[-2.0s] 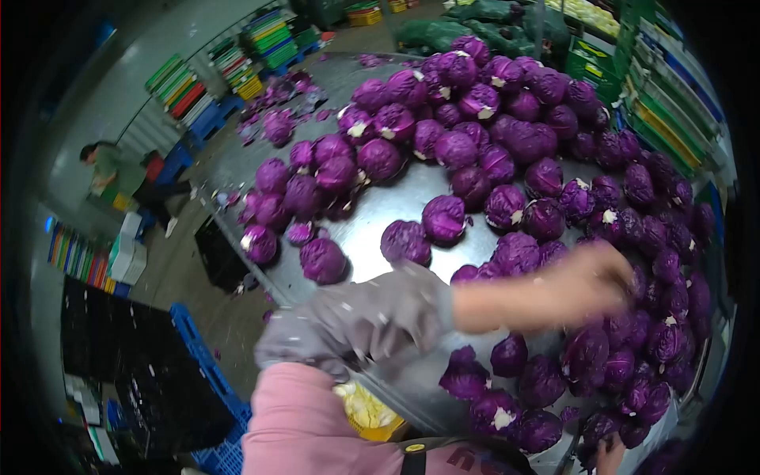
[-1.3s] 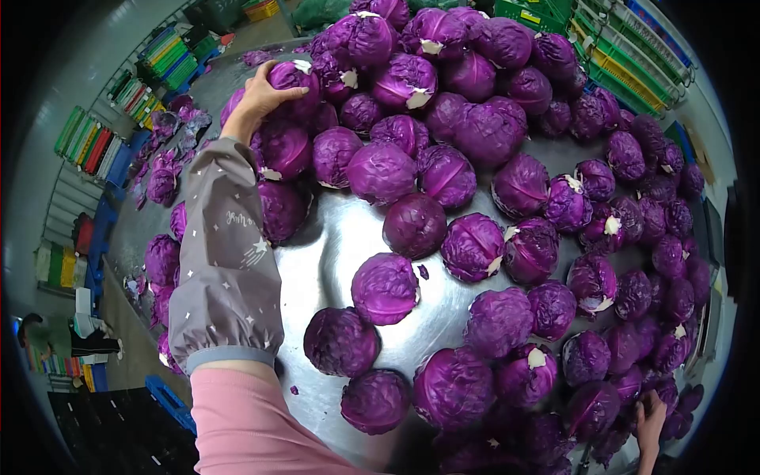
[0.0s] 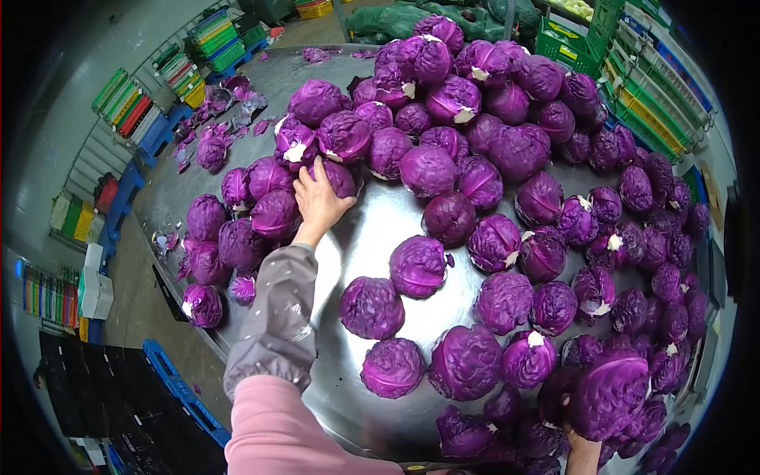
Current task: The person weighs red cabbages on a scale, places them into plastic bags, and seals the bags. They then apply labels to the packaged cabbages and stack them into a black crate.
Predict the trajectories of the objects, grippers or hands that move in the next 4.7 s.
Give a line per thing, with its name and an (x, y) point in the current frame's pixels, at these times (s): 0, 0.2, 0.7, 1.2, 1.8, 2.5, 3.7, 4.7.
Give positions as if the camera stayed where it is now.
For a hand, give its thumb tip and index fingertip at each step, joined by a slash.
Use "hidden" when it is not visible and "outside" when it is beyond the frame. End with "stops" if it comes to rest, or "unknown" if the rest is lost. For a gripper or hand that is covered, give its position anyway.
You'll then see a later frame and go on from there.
red cabbage: (609, 394) (603, 395) (607, 412) hidden hidden hidden hidden hidden
red cabbage: (332, 182) (334, 181) (350, 211) (508, 338) (656, 415) (677, 413) hidden hidden
left hand: (348, 197)/(321, 154) (350, 200)/(325, 156) (306, 210)/(337, 206) (498, 396)/(511, 332) unknown
right hand: (606, 390)/(590, 374) (601, 389)/(588, 374) (594, 407)/(591, 388) (627, 474)/(628, 448) unknown

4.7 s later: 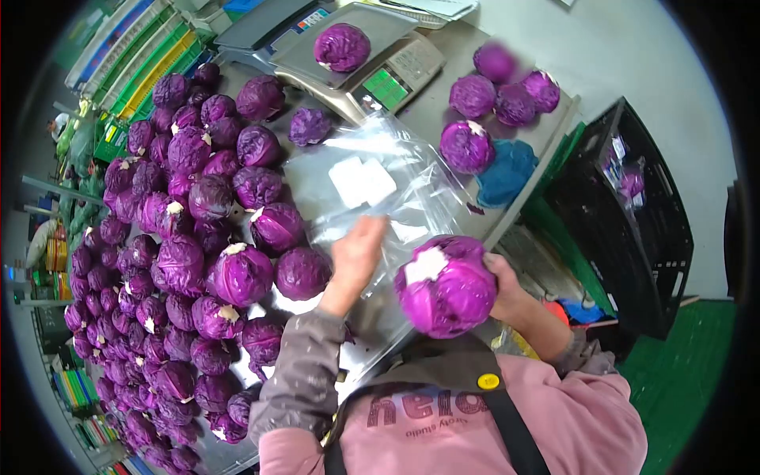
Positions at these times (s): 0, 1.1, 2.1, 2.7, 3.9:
red cabbage: (445, 286) (393, 243) (349, 277) (350, 283) (396, 285)
clear plastic bag: (386, 208) (401, 238) (380, 298) (352, 304) (395, 290)
left hand: (378, 251)/(388, 239) (384, 217)/(386, 209) (362, 355)/(376, 356) (305, 351)/(320, 350) (343, 314)/(335, 316)
right hand: (482, 254)/(446, 249) (441, 246)/(451, 245) (383, 372)/(376, 360) (572, 377)/(568, 360) (430, 251)/(434, 255)

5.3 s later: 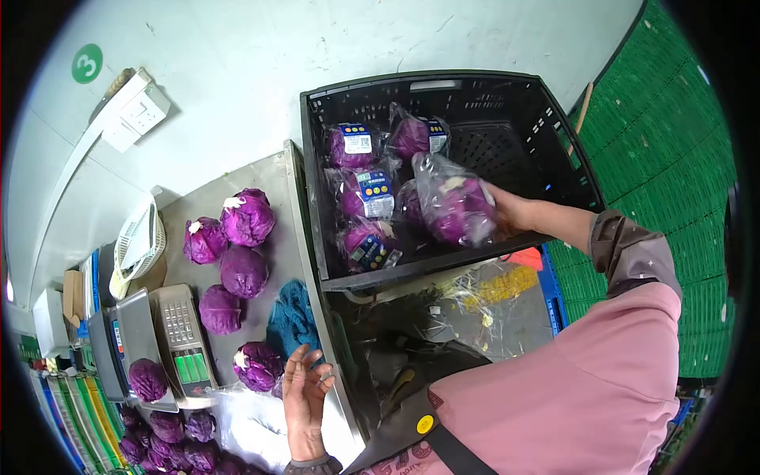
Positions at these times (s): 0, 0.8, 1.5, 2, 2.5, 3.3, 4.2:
red cabbage: (147, 380) (147, 380) (143, 370) (203, 386) (332, 428) outside outside
clear plastic bag: hidden hidden (285, 436) (285, 436) (289, 440) (296, 465) (301, 465)
left hand: (296, 365)/(304, 348) (287, 408)/(290, 397) outside (322, 473)/(312, 467) (290, 472)/(283, 469) outside outside
right hand: (474, 185)/(459, 209) (233, 232)/(237, 227) (140, 380)/(127, 360) (182, 372)/(187, 374) (322, 427)/(310, 418) (318, 460)/(301, 434) outside/(297, 474)

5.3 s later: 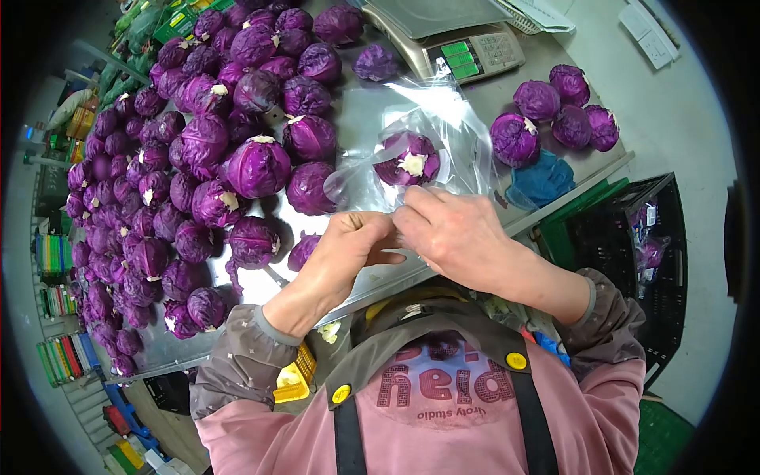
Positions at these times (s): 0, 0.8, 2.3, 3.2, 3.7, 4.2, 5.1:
red cabbage: (406, 160) (405, 161) (564, 185) hidden hidden hidden hidden
clear plastic bag: (410, 166) (402, 167) (530, 175) hidden hidden hidden hidden
left hand: (387, 219)/(403, 234) (390, 192)/(349, 150) (535, 168)/(536, 178) (423, 202)/(430, 160) unknown
right hand: (412, 238)/(414, 222) (458, 130)/(446, 107) (599, 199)/(569, 170) (653, 287)/(650, 288) unknown

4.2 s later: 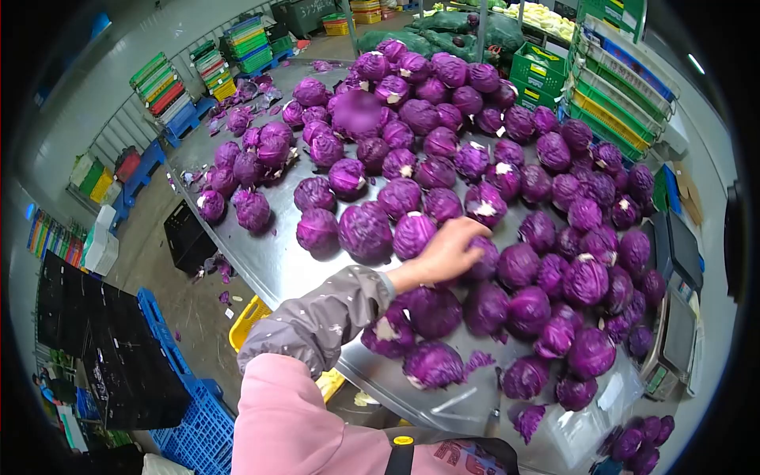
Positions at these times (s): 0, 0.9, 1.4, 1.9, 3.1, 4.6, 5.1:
red cabbage: (248, 167) (248, 167) (248, 167) (245, 166) (351, 225) (424, 265) (501, 342)
red cabbage: hidden (272, 135) (272, 135) (272, 135) (272, 135) (259, 140) (339, 174)
left hand: (478, 250)/(486, 233) (308, 182)/(301, 181) (247, 197)/(239, 191) (245, 157)/(229, 158) (270, 176)/(283, 150) (243, 138)/(257, 143) (304, 168)/(343, 173)
right hand: (624, 473)/(627, 474) (615, 367)/(616, 368) (620, 366)/(621, 365) (588, 366)/(599, 367) (358, 184)/(345, 197) (459, 254)/(433, 240) (545, 348)/(525, 326)

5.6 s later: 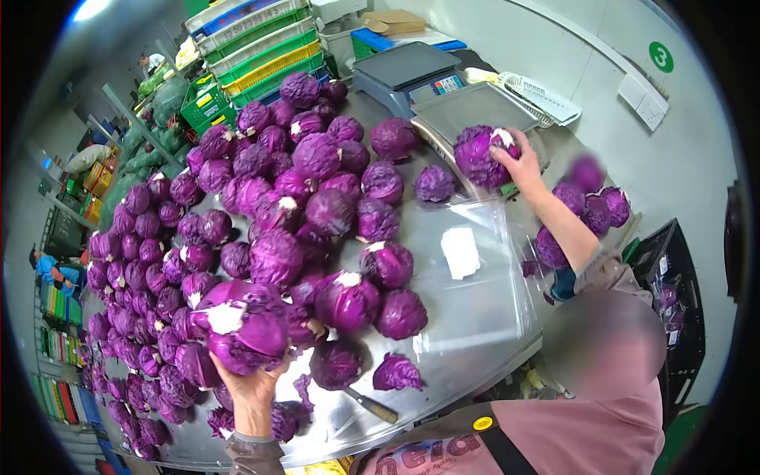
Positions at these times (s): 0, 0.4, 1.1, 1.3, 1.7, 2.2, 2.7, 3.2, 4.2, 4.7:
red cabbage: (484, 156) (487, 119) (501, 115) (501, 115) (501, 115) (491, 114) (491, 118) (533, 322) (561, 349) (542, 376)
red cabbage: (243, 325) (364, 305) (502, 266) (528, 235) (575, 173) (535, 109) (518, 110) (518, 110) hidden hidden
clear plastic bag: hidden hidden hidden hidden hidden hidden hidden (468, 273) (476, 285) (486, 284)
left hand: (206, 348)/(244, 323) (314, 310)/(362, 298) (475, 253)/(489, 268) (522, 225)/(520, 248) (520, 194)/(501, 184) (493, 118)/(455, 94) (481, 114)/(458, 109) (472, 350)/(475, 328) (448, 330)/(455, 319) (467, 326)/(476, 319)
right hand: (490, 151)/(503, 130) (482, 118)/(505, 101) (533, 304)/(533, 225) (553, 247)/(542, 213) (595, 176)/(579, 162) (549, 104)/(545, 108) (524, 129)/(529, 111) (545, 296)/(522, 299) (577, 333)/(559, 325) (574, 351)/(545, 343)

